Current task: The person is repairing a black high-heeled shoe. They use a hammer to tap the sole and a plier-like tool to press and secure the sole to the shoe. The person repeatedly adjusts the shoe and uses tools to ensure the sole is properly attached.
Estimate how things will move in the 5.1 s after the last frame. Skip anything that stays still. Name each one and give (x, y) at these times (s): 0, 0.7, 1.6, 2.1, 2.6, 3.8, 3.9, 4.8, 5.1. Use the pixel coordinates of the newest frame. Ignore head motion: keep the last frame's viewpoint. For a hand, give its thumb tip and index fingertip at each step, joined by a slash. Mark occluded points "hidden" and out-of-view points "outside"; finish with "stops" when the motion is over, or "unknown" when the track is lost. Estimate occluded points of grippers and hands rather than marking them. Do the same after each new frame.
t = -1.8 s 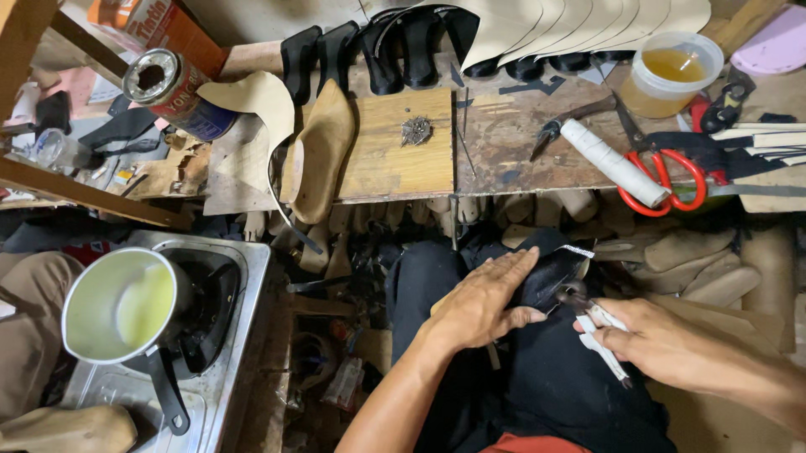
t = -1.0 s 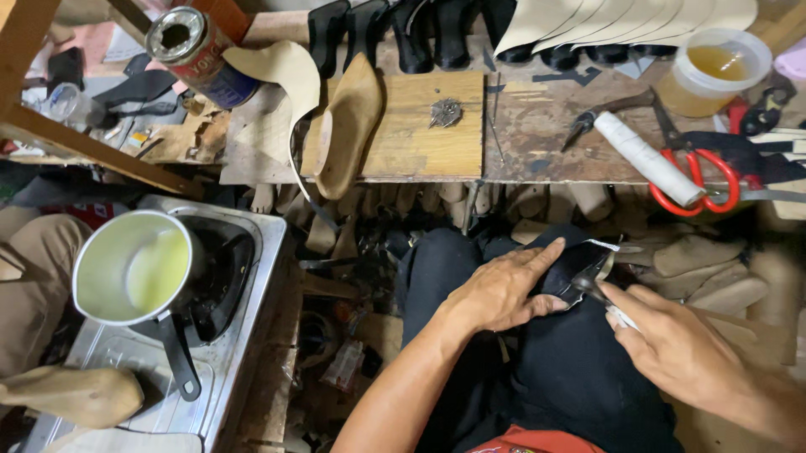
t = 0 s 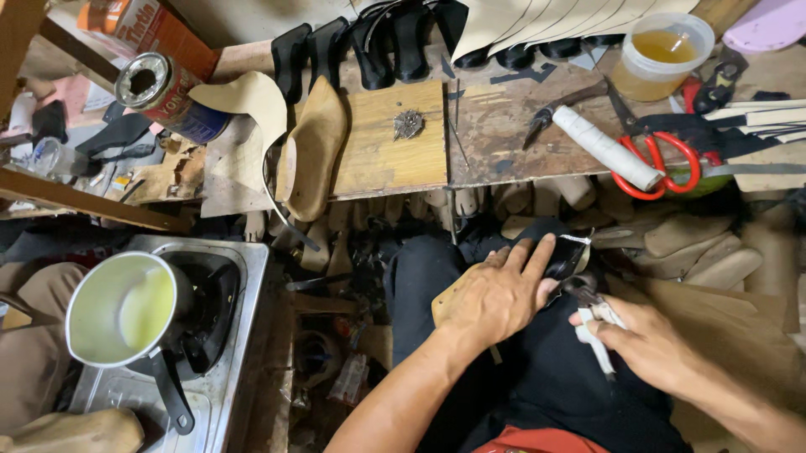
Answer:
black shoe on a wooden last: (544, 272) (561, 303) (555, 322) (562, 321) (558, 331) (573, 337) (577, 336) (572, 345) (588, 338)
pincers with white-wrapped handles: (594, 317) (599, 307) (591, 325) (610, 313) (600, 321) (611, 322) (617, 319) (605, 327) (625, 332)
left hand: (550, 287)/(544, 237) (552, 305)/(535, 258) (560, 330)/(531, 272) (560, 317)/(535, 267) (555, 304)/(541, 261) (572, 291)/(567, 258) (576, 300)/(566, 263) (576, 295)/(575, 275) (582, 303)/(570, 280)
right hand: (589, 323)/(578, 318) (615, 322)/(582, 274) (627, 347)/(592, 297) (619, 334)/(597, 286) (606, 336)/(590, 288) (614, 340)/(607, 286) (621, 337)/(611, 286) (611, 353)/(611, 296) (625, 349)/(613, 313)

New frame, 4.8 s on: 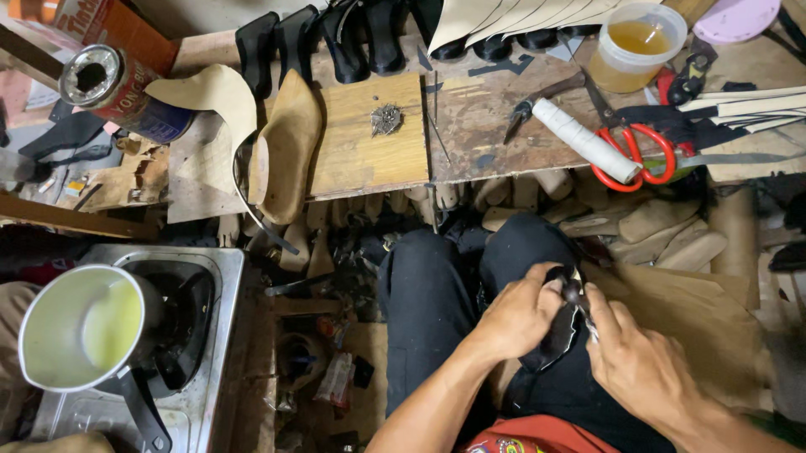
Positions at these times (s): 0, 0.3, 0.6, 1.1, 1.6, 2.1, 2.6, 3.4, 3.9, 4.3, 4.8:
black shoe on a wooden last: (554, 336) (569, 328) (556, 340) (543, 345) (515, 330) (510, 320) (513, 320) (513, 324) (517, 323) (512, 322) (521, 278)
pincers with white-wrapped handles: (584, 316) (604, 319) (597, 321) (569, 328) (567, 423) hidden hidden (558, 417) stops
hammer with white-wrapped handle: (577, 136) (577, 136) (577, 136) (577, 136) (577, 136) (556, 121) (573, 297) (558, 316) (597, 342) (608, 327) (635, 314)
left hand: (557, 287)/(554, 266) (563, 294)/(550, 271) (563, 294)/(561, 274) (537, 301)/(534, 283) (500, 273)/(512, 268) (482, 238)/(507, 251) (474, 236)/(508, 250) (453, 230)/(521, 243) (453, 232)/(522, 243) (460, 268)/(498, 258) (524, 316)/(510, 226)
right hand: (591, 341)/(590, 285) (604, 336)/(592, 301) (597, 346)/(595, 297) (575, 358)/(574, 301) (553, 417)/(554, 372) (554, 141)/(558, 108) (553, 307)/(555, 274) (559, 335)/(568, 304) (572, 348)/(575, 308) (601, 352)/(602, 324) (610, 332)/(618, 313)

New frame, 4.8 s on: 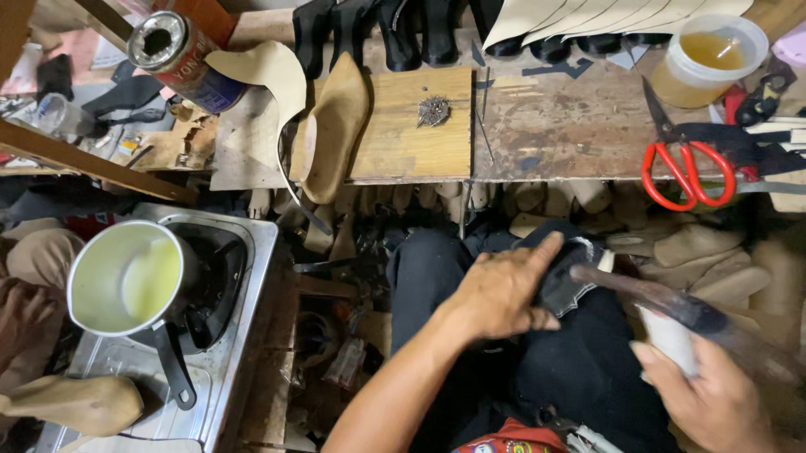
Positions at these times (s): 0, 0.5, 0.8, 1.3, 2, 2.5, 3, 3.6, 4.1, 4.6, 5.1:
black shoe on a wooden last: (554, 287) (539, 283) (541, 282) (543, 286) (537, 289) (541, 286) (540, 287) (553, 289) (535, 311) (532, 341) (530, 344)
hammer with white-wrapped handle: (670, 340) (622, 315) (609, 330) (631, 336) (633, 328) (674, 338) (646, 314) (618, 125) (632, 143) stops
left hand: (553, 326)/(548, 234) (551, 315)/(543, 232) (550, 316)/(542, 233) (542, 320)/(544, 231) (536, 315)/(540, 237) (533, 314)/(540, 241) (533, 308)/(539, 235) (545, 318)/(545, 238) (540, 332)/(516, 263) (510, 322)/(508, 300) (502, 326)/(492, 332)
right hand: (640, 355)/(650, 336) (609, 339)/(621, 319) (599, 350)/(608, 332) (612, 354)/(628, 324) (609, 345)/(612, 332) (621, 333)/(636, 310) (611, 317)/(614, 301) (613, 152)/(622, 111) (561, 295)/(568, 248) (536, 323)/(557, 269) (535, 323)/(563, 277)

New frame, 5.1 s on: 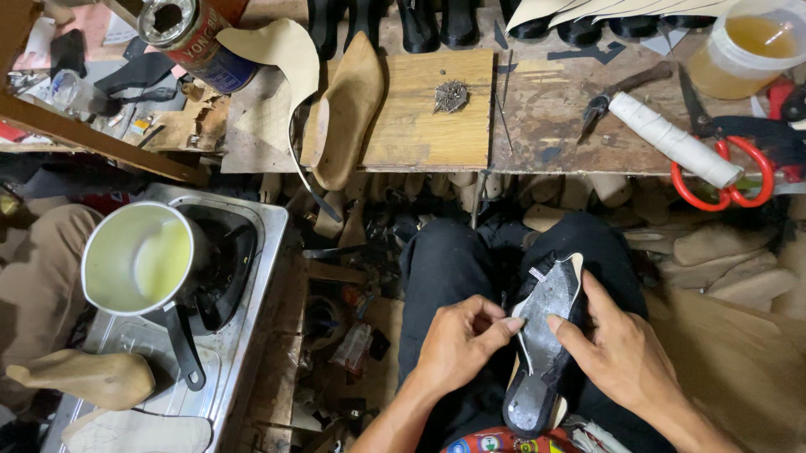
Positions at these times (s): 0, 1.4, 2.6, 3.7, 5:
black shoe on a wooden last: (543, 340) (544, 341) (527, 304) (541, 317) (529, 299)
left hand: (514, 321)/(503, 325) (511, 283)/(546, 275) (477, 247)/(517, 238) (499, 254)/(534, 246) (487, 227)/(526, 226)
right hand: (549, 319)/(580, 272) (607, 282)/(621, 238) (731, 41)/(776, 52) (541, 332)/(531, 297) (652, 204)/(642, 195)

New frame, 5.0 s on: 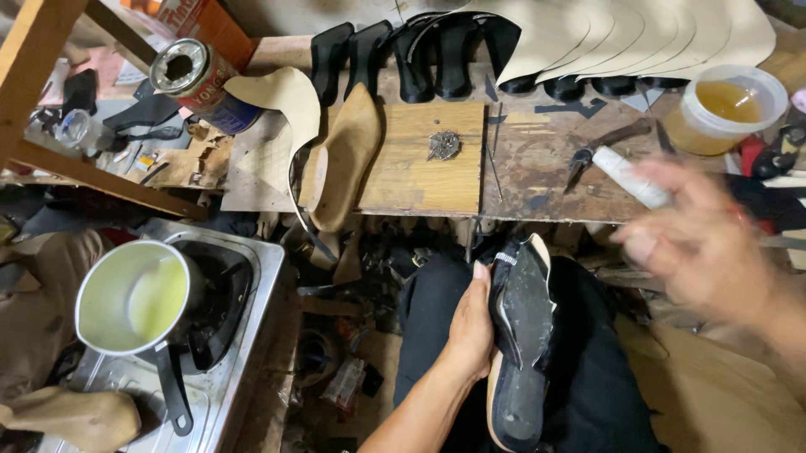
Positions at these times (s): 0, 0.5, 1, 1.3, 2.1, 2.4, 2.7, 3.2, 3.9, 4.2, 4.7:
black shoe on a wooden last: (521, 340) (523, 344) (523, 346) (526, 328) (538, 369) (545, 376) (533, 372) (524, 339) (529, 350) (531, 360) (511, 347)
left hand: (479, 267)/(517, 267) (489, 263)/(528, 267) (496, 275)/(526, 263) (498, 286)/(507, 257) (498, 314)/(527, 307) (516, 350)/(534, 320) (510, 368)/(520, 313) (499, 330)/(499, 272) (503, 327)/(511, 280) (512, 349)/(521, 292) (474, 324)/(502, 281)
right hand: (635, 254)/(625, 244) (541, 368)/(516, 338) (533, 357)/(527, 320) (542, 346)/(529, 303) (625, 265)/(631, 234) (692, 137)/(731, 108) (688, 97)/(721, 99) (532, 375)/(521, 325) (540, 381)/(530, 334) (538, 361)/(533, 320) (644, 360)/(639, 348)

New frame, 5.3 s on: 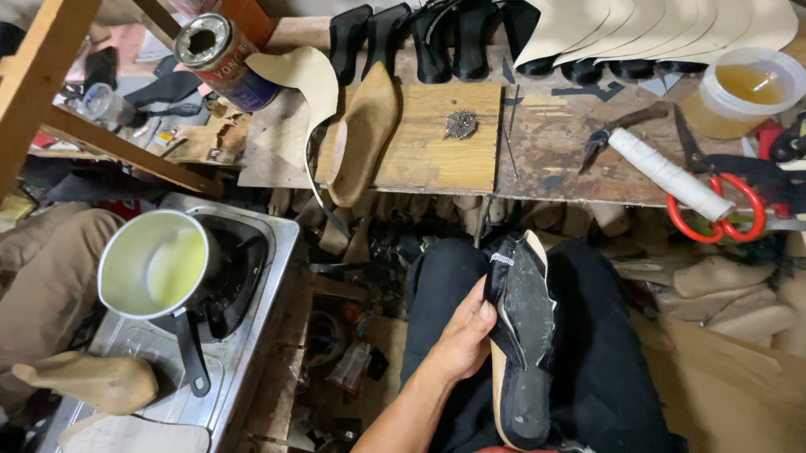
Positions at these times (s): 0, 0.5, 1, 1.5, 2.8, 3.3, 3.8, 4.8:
black shoe on a wooden last: (523, 337) (540, 360) (520, 350) (528, 348) (561, 360) (580, 358) (576, 350) (539, 301)
pincers with white-wrapped handles: (576, 446) (576, 446) (564, 452) outside (662, 414) (718, 414) (660, 385) (579, 340)
left hand: (489, 307)/(514, 271) (521, 358)/(531, 300) (509, 312)/(509, 301) (523, 292)/(513, 292) (570, 354)/(568, 308) (590, 365)/(586, 317) (587, 358)/(580, 307) (517, 286)/(521, 249)
right hand: (667, 390)/(662, 382) (685, 405)/(684, 392) (563, 438)/(560, 415) (573, 448)/(550, 416) (606, 405)/(599, 391) (669, 394)/(667, 392) (639, 372)/(610, 320) (597, 321)/(579, 261)

